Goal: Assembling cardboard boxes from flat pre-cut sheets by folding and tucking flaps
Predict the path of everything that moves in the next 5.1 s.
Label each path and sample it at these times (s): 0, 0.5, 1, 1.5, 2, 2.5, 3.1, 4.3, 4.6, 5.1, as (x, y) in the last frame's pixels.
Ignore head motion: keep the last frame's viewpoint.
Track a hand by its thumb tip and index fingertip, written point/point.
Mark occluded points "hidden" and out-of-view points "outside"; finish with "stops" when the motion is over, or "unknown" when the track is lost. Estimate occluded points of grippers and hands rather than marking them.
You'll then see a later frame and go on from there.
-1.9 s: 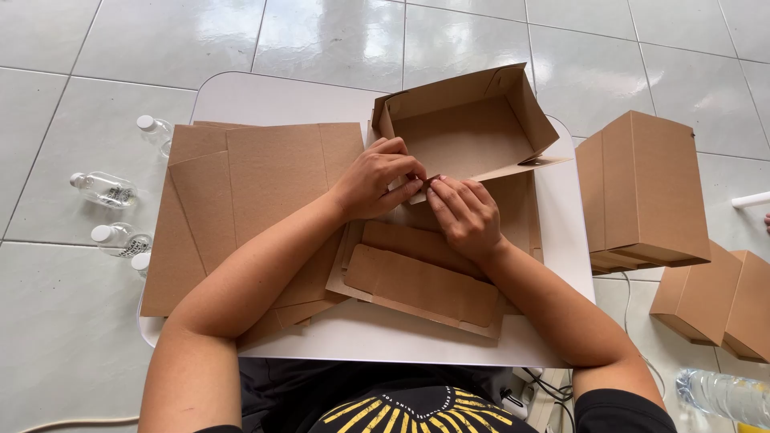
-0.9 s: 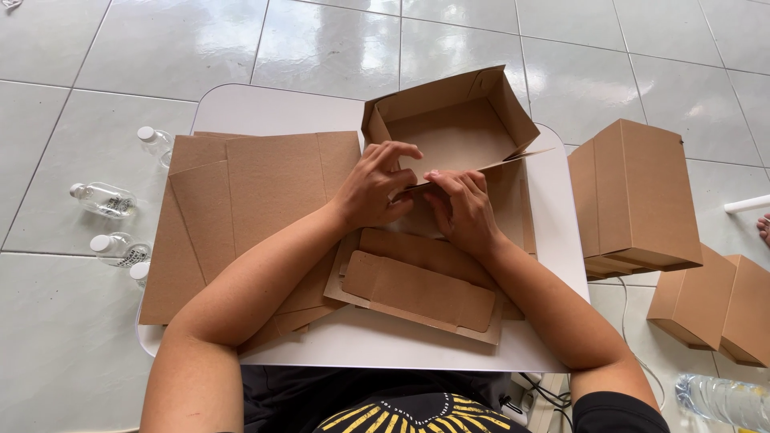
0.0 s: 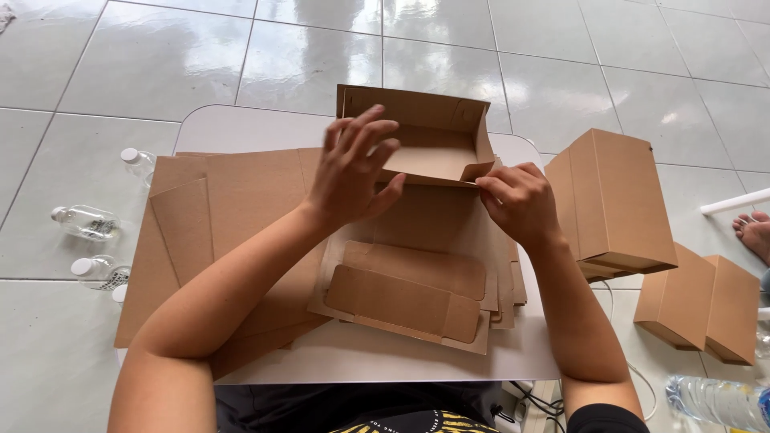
open brown cardboard tray: (419, 140) (389, 137) (386, 144) (385, 141) (384, 143) (379, 147) (376, 150) (377, 147) (395, 144) (506, 170)
left hand: (402, 176)/(396, 148) (452, 172)/(458, 164) (447, 175)/(453, 167) (446, 178)/(455, 169) (447, 177)/(456, 171) (444, 181)/(456, 179) (437, 187)/(454, 188) (443, 199)/(444, 190) (450, 202)/(443, 191) (354, 127)/(352, 126)
right hand: (477, 188)/(479, 184) (473, 178)/(469, 179) (463, 181)/(458, 187) (462, 181)/(457, 187) (464, 181)/(459, 186) (465, 181)/(461, 182) (458, 187)/(460, 172) (450, 194)/(456, 187) (457, 200)/(472, 201) (489, 229)/(511, 239)

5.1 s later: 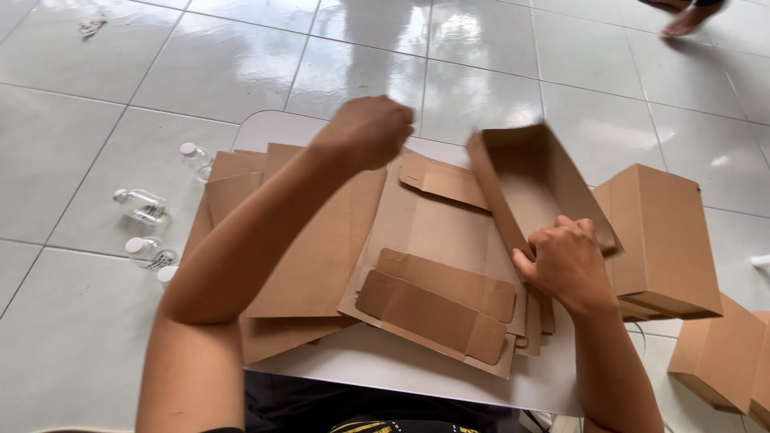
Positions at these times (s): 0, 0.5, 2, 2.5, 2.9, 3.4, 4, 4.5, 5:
brown cardboard box sleeve: (315, 235) (312, 236) (378, 180) (370, 202) (354, 224) (353, 222) (356, 220) (360, 219) (358, 208)
left hand: (398, 141)/(396, 140) (360, 164)/(342, 158) (322, 79)/(313, 98) (318, 123)/(315, 124) (367, 193)/(339, 148) (370, 217)/(361, 174) (332, 193)/(330, 162) (357, 201)/(344, 161) (377, 234)/(376, 196)
right hand: (518, 252)/(539, 264) (412, 324)/(415, 257) (437, 271)/(468, 215) (421, 268)/(420, 230) (428, 275)/(398, 243) (422, 277)/(396, 243) (419, 277)/(399, 238) stops

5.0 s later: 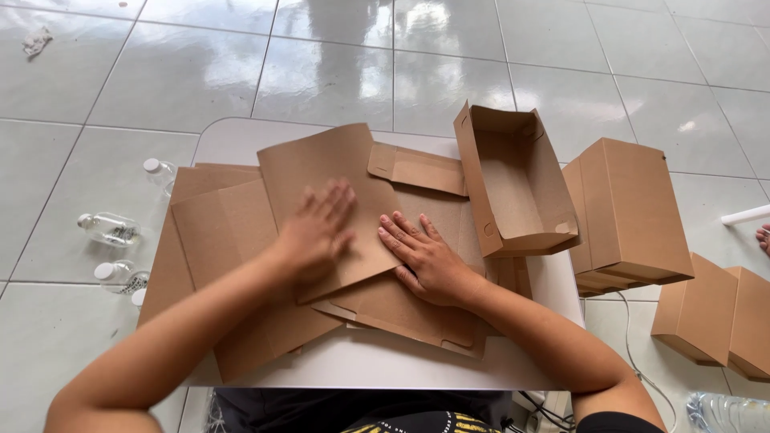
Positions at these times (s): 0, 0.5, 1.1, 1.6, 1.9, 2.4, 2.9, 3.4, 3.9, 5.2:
brown cardboard box sleeve: (331, 209) (335, 208) (355, 181) (338, 209) (344, 213) (347, 210) (371, 190) (377, 192) (352, 216) (387, 149)
left hand: (355, 233)/(351, 194) (314, 113)/(298, 132) (291, 107)/(278, 109) (399, 242)/(393, 197) (348, 167)/(317, 135) (341, 154)/(321, 133) (356, 105)/(335, 98) (319, 100)/(271, 111) (302, 160)/(291, 137) (350, 175)/(355, 146)
right hand: (398, 268)/(378, 232) (401, 269)/(383, 223) (426, 235)/(424, 200) (420, 253)/(393, 231) (419, 253)/(391, 229) (419, 254)/(390, 229) (453, 232)/(478, 198) (423, 265)/(433, 213) (402, 270)/(369, 245) (460, 223)/(447, 189)

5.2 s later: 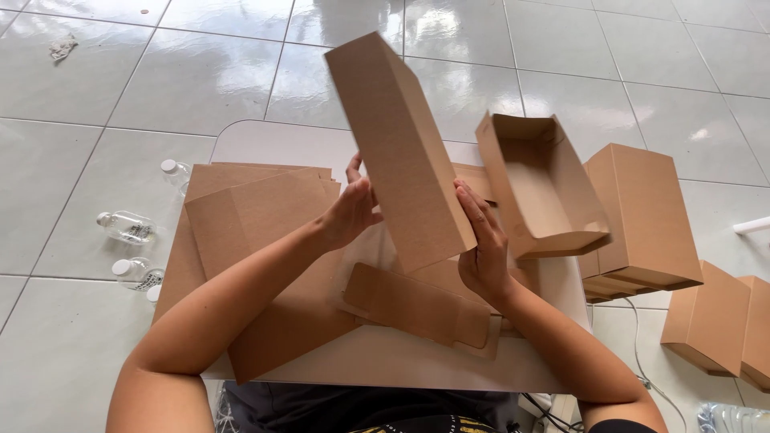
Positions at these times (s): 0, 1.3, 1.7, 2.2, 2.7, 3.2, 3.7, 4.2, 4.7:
open brown cardboard tray: (539, 186) (437, 165) (429, 187) (444, 188) (443, 187) (459, 191) (467, 193) (465, 191) (430, 188)
brown cardboard box sleeve: (399, 150) (278, 107) (287, 104) (293, 100) (295, 100) (296, 100) (300, 102) stops
left hand: (363, 175)/(367, 147) (243, 114)/(278, 93) (245, 117)/(280, 93) (260, 119)/(292, 97) (273, 125)/(302, 100) (276, 125)/(302, 100) (294, 124)/(304, 99) (304, 131)/(299, 105) (296, 130)/(314, 109)
right hand: (470, 222)/(458, 189) (495, 242)/(492, 217) (492, 248)/(485, 217) (505, 245)/(497, 215) (487, 245)/(480, 204) (389, 202)/(373, 157) (401, 192)/(390, 157) (383, 186)/(394, 125) (430, 250)/(435, 156)

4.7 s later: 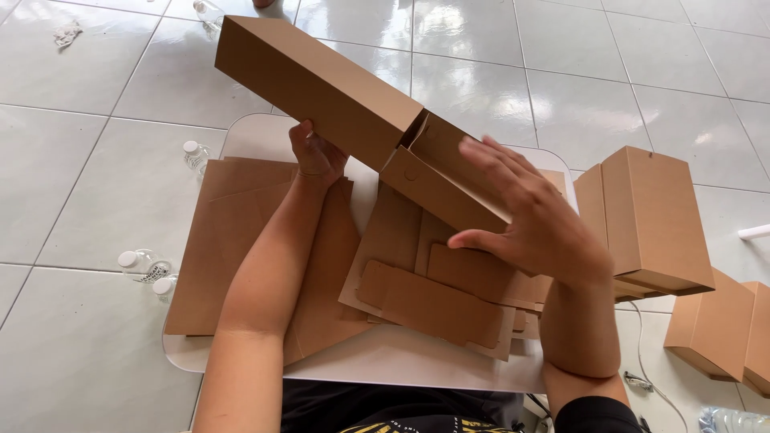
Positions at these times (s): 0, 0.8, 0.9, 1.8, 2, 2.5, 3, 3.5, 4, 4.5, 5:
open brown cardboard tray: (457, 180) (475, 184) (482, 183) (482, 179) (488, 180) (490, 183) (491, 183) (471, 193) (455, 193) (448, 195) (423, 200)
brown cardboard box sleeve: (319, 91) (311, 89) (312, 90) (315, 90) (315, 90) (315, 91) (319, 91) (313, 94) (308, 95) (305, 89) (300, 83)
left hand: (310, 119)/(329, 98) (299, 116)/(325, 96) (298, 116)/(326, 94) (297, 113)/(333, 96) (298, 112)/(337, 95) (312, 117)/(337, 96) (320, 126)/(340, 101) (292, 118)/(332, 100) (289, 117)/(327, 102) (286, 118)/(318, 97) (270, 120)/(303, 94)
right hand: (451, 244)/(460, 149) (467, 206)/(439, 178) (478, 198)/(452, 176) (418, 188)/(424, 141) (413, 177)/(406, 141) (414, 185)/(408, 153) (403, 179)/(419, 142) (370, 217)/(391, 154) (487, 173)/(515, 132) (487, 153)/(475, 145) (463, 153)/(457, 131)

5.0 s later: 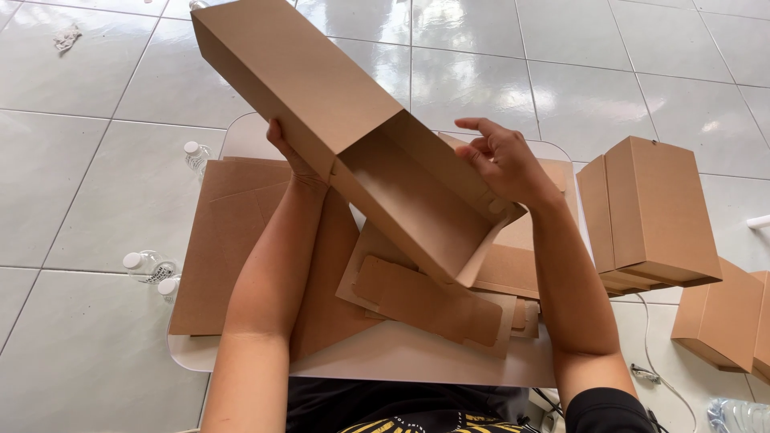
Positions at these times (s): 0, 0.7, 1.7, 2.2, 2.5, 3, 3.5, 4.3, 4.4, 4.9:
open brown cardboard tray: (423, 196) (400, 123) (394, 129) (415, 142) (424, 144) (430, 148) (433, 149) (402, 120) (402, 120) (420, 132)
brown cardboard box sleeve: (297, 82) (247, 96) (289, 86) (321, 91) (333, 93) (345, 98) (348, 98) (334, 96) (336, 96) (345, 99)
left hand: (269, 120)/(301, 92) (237, 121)/(269, 88) (273, 115)/(307, 98) (311, 129)/(336, 112) (326, 140)/(350, 120) (338, 146)/(363, 124) (347, 148)/(369, 125) (312, 117)/(355, 95) (311, 115)/(353, 96) (331, 127)/(368, 109)
right hand: (463, 148)/(457, 126) (464, 211)/(503, 90) (400, 211)/(456, 110) (395, 204)/(456, 112) (390, 200)/(455, 106) (389, 198)/(459, 105) (391, 199)/(460, 109) (423, 156)/(422, 133) (410, 169)/(407, 141) (387, 204)/(390, 174)

